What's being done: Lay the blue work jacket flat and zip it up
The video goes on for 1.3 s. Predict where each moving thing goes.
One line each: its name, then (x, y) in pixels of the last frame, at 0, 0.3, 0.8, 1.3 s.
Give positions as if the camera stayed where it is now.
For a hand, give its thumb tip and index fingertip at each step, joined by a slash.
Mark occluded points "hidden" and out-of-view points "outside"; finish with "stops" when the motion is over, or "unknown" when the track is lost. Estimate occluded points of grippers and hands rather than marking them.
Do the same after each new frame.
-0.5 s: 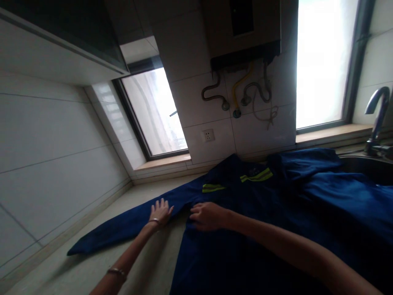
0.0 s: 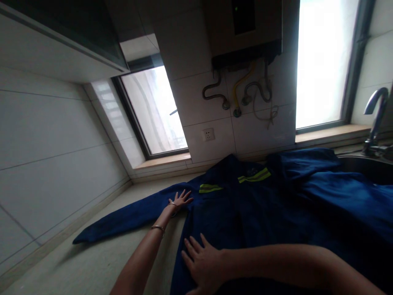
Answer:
right hand: outside/(179, 255) (187, 290)/(177, 271) (235, 189)/(236, 184) (232, 185)/(233, 178)

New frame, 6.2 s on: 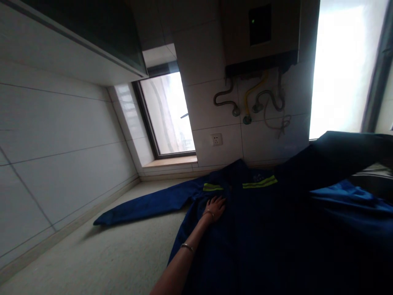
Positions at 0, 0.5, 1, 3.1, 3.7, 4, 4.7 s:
blue work jacket with yellow stripes: (241, 228) (242, 227) (242, 225) (245, 234) (246, 238) (247, 242) (249, 243)
left hand: (225, 206)/(226, 199) (225, 204)/(226, 199) (246, 200)/(246, 193) (260, 206)/(255, 195) (281, 226)/(270, 210) (281, 227)/(271, 211) (283, 228)/(272, 212)

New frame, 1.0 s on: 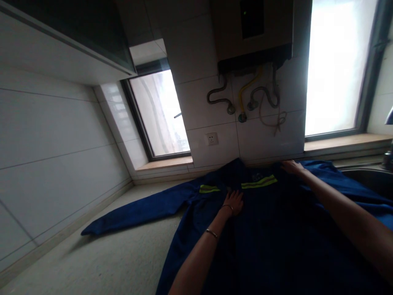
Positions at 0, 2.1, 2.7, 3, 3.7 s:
blue work jacket with yellow stripes: (241, 228) (244, 238) (245, 242) (246, 246) (247, 247)
left hand: (244, 202)/(244, 194) (258, 208)/(253, 196) (280, 228)/(269, 211) (281, 230)/(270, 213) (282, 231)/(270, 213)
right hand: (282, 167)/(282, 165) (295, 186)/(290, 179) (308, 200)/(298, 192) (311, 197)/(303, 191) (266, 203)/(262, 194)

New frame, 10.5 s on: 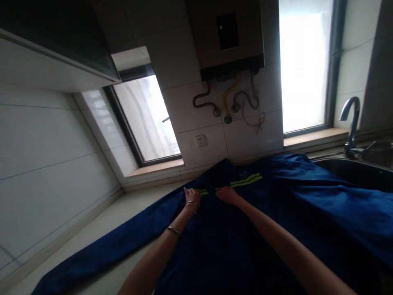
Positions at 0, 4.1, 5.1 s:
blue work jacket with yellow stripes: (231, 228) (232, 224) (230, 220)
left hand: (202, 198)/(198, 195) (208, 192)/(206, 189) (214, 191)/(214, 189)
right hand: (217, 195)/(217, 195) (231, 171)/(231, 170) (214, 160)/(215, 161)

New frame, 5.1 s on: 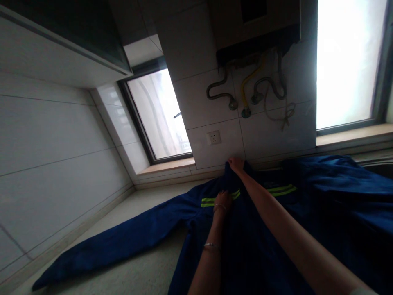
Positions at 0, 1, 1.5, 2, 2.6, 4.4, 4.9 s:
blue work jacket with yellow stripes: (251, 234) (251, 239) (252, 241) (258, 255) (266, 269) hidden hidden
right hand: (229, 159)/(230, 160) (258, 175)/(258, 174) (244, 185)/(242, 182) (249, 241)/(252, 228) outside unknown

